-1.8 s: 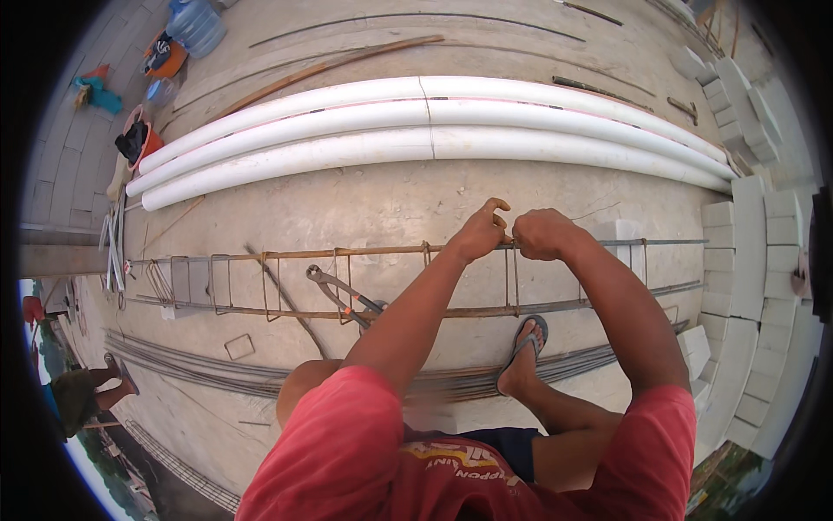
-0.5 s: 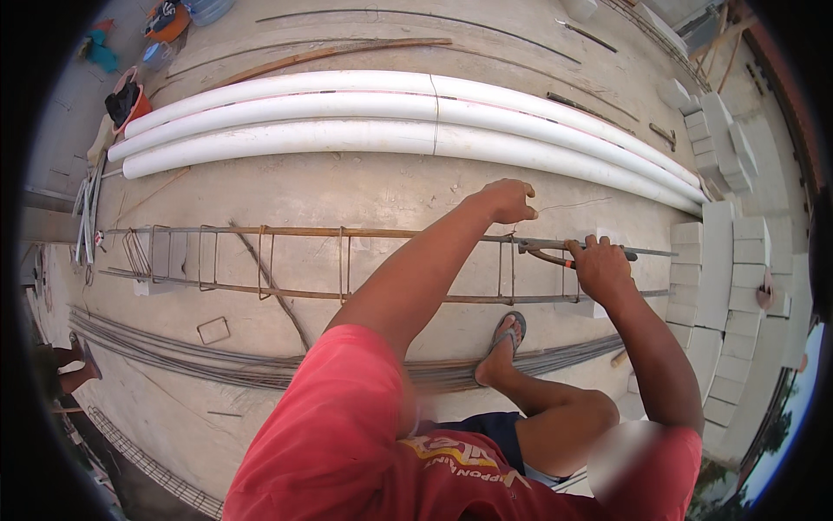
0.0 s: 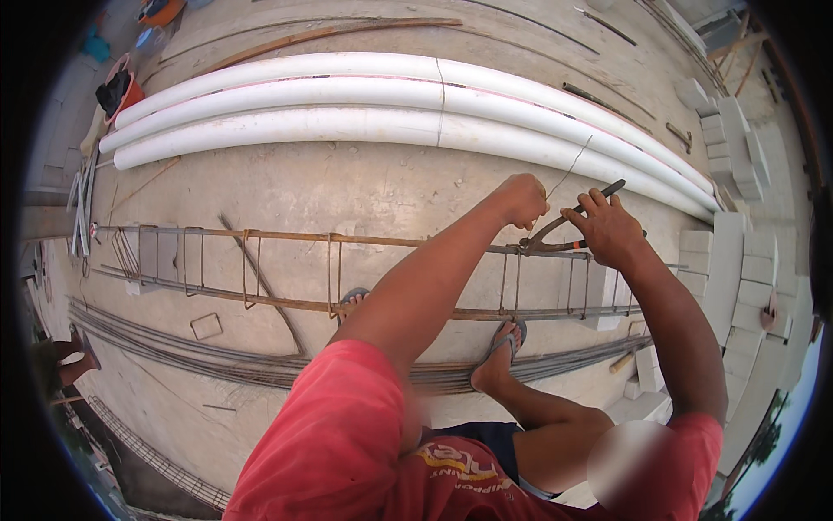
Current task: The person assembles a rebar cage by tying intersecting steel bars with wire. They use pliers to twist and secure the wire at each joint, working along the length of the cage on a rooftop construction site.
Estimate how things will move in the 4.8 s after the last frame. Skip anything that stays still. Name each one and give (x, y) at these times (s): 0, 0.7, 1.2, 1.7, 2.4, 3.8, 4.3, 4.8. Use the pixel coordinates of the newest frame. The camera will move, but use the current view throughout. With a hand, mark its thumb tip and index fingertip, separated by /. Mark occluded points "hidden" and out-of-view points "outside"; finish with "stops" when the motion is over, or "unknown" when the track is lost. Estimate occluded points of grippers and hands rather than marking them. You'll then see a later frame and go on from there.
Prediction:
black-handled pliers with orange bands: (570, 227) (567, 228) (564, 225) (563, 214) (571, 255) (540, 189) (547, 193) (565, 218)
piece of thin tie wire: (549, 194) (565, 212) hidden hidden hidden hidden hidden hidden
left hand: (545, 211)/(537, 216) (560, 242)/(556, 234) (565, 247)/(557, 238) (575, 237)/(562, 232) (564, 279)/(563, 264) (557, 202)/(549, 194) (557, 209)/(552, 203) (569, 241)/(562, 229)
right hand: (587, 236)/(570, 211) (590, 242)/(584, 229) (587, 224)/(582, 213) (575, 203)/(574, 183) (596, 280)/(601, 263) (543, 173)/(542, 164) (564, 186)/(566, 179) (592, 211)/(589, 203)

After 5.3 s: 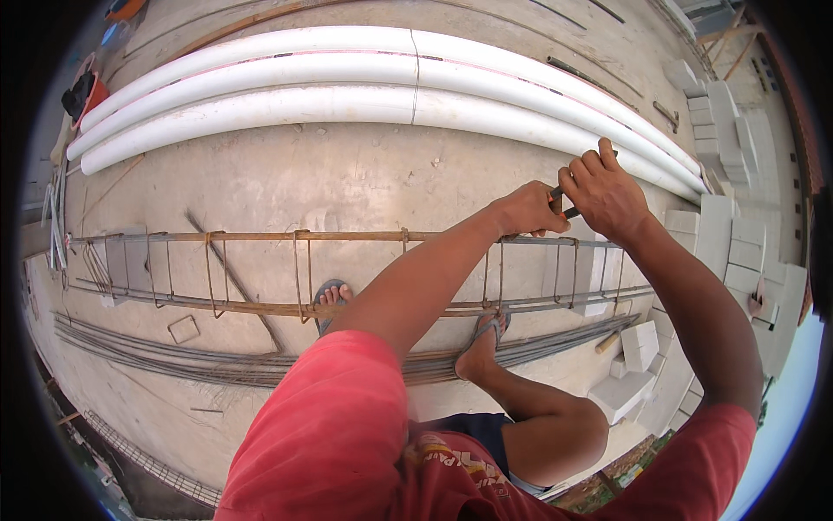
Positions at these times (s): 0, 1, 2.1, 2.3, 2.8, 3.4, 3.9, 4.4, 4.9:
black-handled pliers with orange bands: (558, 203) (591, 227) (535, 346) (616, 315) (557, 335) (537, 341) (547, 364) (548, 361) (605, 354)
bundle of thin tie wires: (237, 283) (237, 283) (237, 283) (237, 283) (237, 283) (237, 283) (273, 315) (240, 354) (94, 441)
left hand: (567, 230)/(551, 222) (575, 264)/(573, 254) (330, 271)/(326, 261) (282, 329)/(277, 317) (225, 282)/(217, 278) (274, 352)/(246, 339) (298, 320)/(283, 318) (249, 353)/(252, 356) (116, 461)/(124, 461)
right hand: (578, 188)/(579, 176) (605, 249)/(600, 221) (551, 381)/(556, 345) (614, 335)/(616, 322) (563, 360)/(573, 343) (546, 370)/(551, 353) (554, 389)/(558, 372) (557, 383)/(561, 371) (605, 390)/(615, 366)

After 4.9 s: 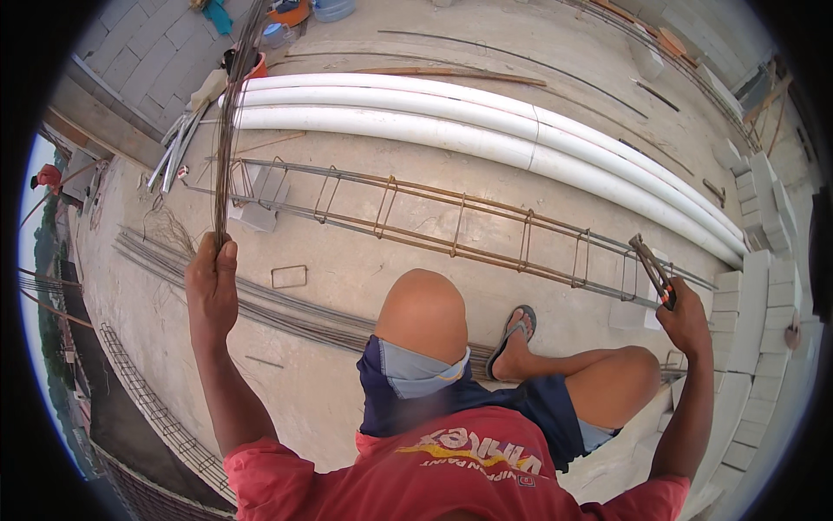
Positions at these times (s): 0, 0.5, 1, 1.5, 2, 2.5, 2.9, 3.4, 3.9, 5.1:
black-handled pliers with orange bands: (660, 281) (660, 402) (692, 310) (483, 136) (479, 136) (453, 141) (316, 180) (298, 190) (292, 189) (291, 187)
bundle of thin tie wires: (221, 215) (492, 210) (487, 235) stops
piece of thin tie wire: hidden hidden hidden hidden hidden hidden hidden (345, 173) (371, 204) (404, 262)
left hand: (233, 242)/(233, 257) (516, 238)/(508, 230) (355, 316)/(350, 320) (447, 303)/(407, 297) (360, 269)/(370, 295) (355, 312)/(357, 332) (302, 196)/(323, 189) (309, 178)/(328, 165) (300, 175)/(294, 173) (389, 239)/(382, 234)
right hand: (665, 312)/(669, 295) (654, 415)/(658, 407) (685, 328)/(688, 320) (507, 150)/(502, 137) (493, 145)/(491, 140) (464, 156)/(467, 139) (322, 190)/(333, 195) (341, 178)/(350, 186) (380, 210)/(375, 215) (407, 260)/(408, 252)

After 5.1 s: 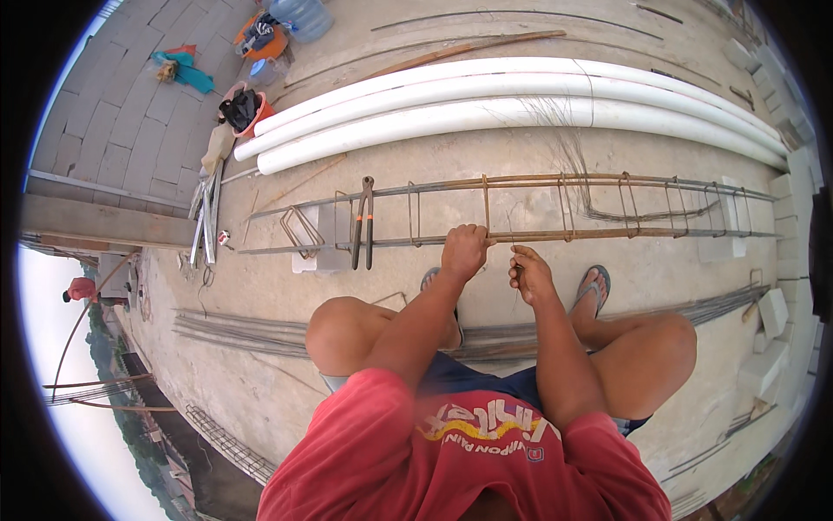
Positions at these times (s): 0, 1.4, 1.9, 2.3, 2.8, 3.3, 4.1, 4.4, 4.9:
black-handled pliers with orange bands: (363, 221) (363, 221) (363, 221) (363, 221) (363, 221) (363, 221) (372, 218) (390, 186) (545, 218)
piece of thin tie wire: (512, 260) (487, 240) (483, 241) (487, 236) (487, 233) (479, 239) (481, 245) (481, 245) (497, 248)
left hand: (492, 243)/(482, 239) (483, 234)/(482, 235) (475, 245)/(474, 240) (481, 238)/(476, 224) (484, 225)/(482, 225) (480, 241)/(489, 237) (376, 220)/(356, 217) (409, 187)/(390, 187) (497, 236)/(505, 252)
right hand: (515, 257)/(511, 249) (488, 240)/(488, 244) (487, 240)/(488, 244) (487, 239)/(491, 247) (486, 240)/(490, 247) (499, 251)/(502, 251) (530, 216)/(541, 202) (492, 229)/(502, 196) (558, 242)/(559, 237)

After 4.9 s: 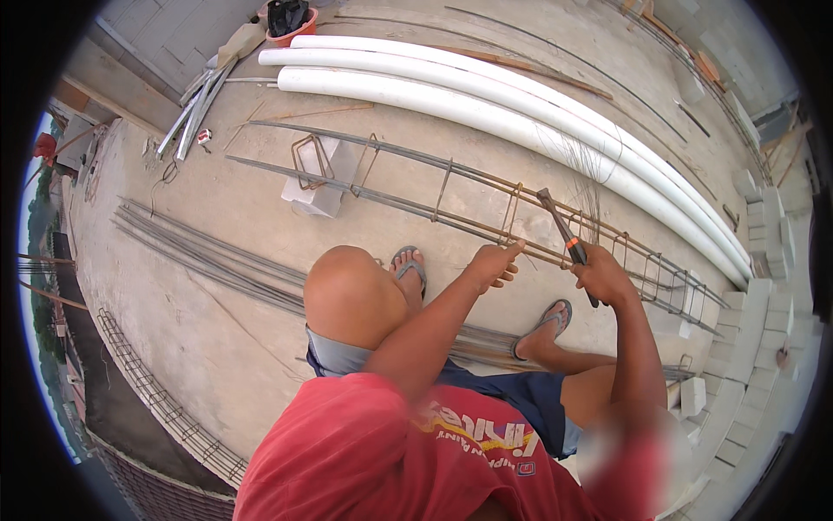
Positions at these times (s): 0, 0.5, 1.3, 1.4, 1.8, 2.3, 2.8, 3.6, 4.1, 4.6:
black-handled pliers with orange bands: (570, 242) (556, 254) (553, 250) (553, 253) (557, 254) (521, 290) (493, 297) (488, 296) (486, 294) (493, 300)
left hand: (516, 241)/(512, 257) (529, 263)/(530, 273) (530, 260)/(529, 268) (530, 261)/(529, 268) (530, 263)/(529, 270) (492, 222)/(489, 223) (510, 228)/(496, 234) (487, 228)/(483, 222) (487, 248)/(490, 234) (491, 244)/(487, 239)
right hand: (577, 265)/(575, 262) (575, 266)/(575, 267) (573, 260)/(575, 260) (571, 263)/(574, 262) (567, 266)/(574, 268) (515, 304)/(519, 312) (484, 305)/(487, 309) (474, 304)/(470, 309) (468, 304)/(470, 313) (477, 315)/(494, 308)

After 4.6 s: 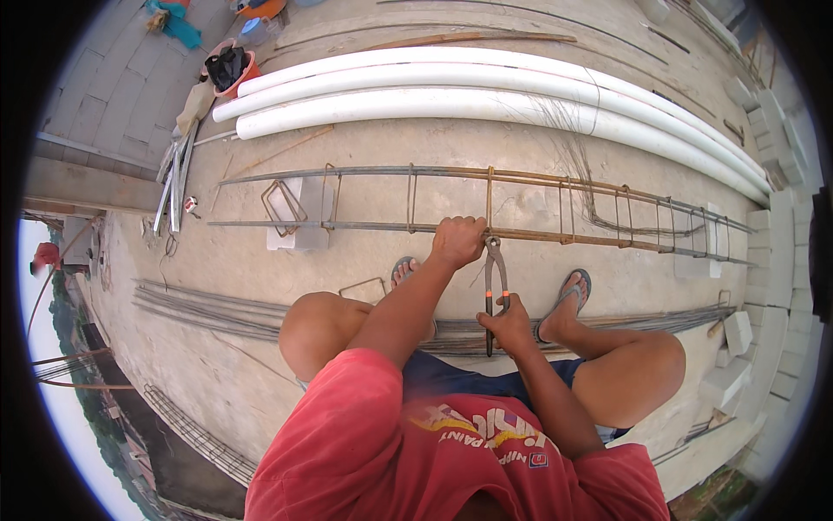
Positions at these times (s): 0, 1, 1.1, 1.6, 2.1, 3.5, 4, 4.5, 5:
black-handled pliers with orange bands: (496, 294) (513, 286) (520, 283) (494, 290) (493, 282) (532, 280) (546, 256) (547, 275) (557, 260)
left hand: (479, 237)/(474, 232) (487, 236)/(478, 230) (488, 235)/(480, 229) (484, 235)/(478, 229) (482, 237)/(474, 230) (490, 237)/(481, 230) (495, 238)/(486, 229) (529, 274)/(535, 248) (543, 249)/(545, 244)
right hand: (481, 315)/(499, 303) (503, 311)/(520, 289) (515, 307)/(528, 282) (482, 293)/(484, 299) (479, 288)/(485, 293) (522, 291)/(530, 293) (553, 269)/(559, 254) (540, 277)/(544, 283) (571, 277)/(574, 251)

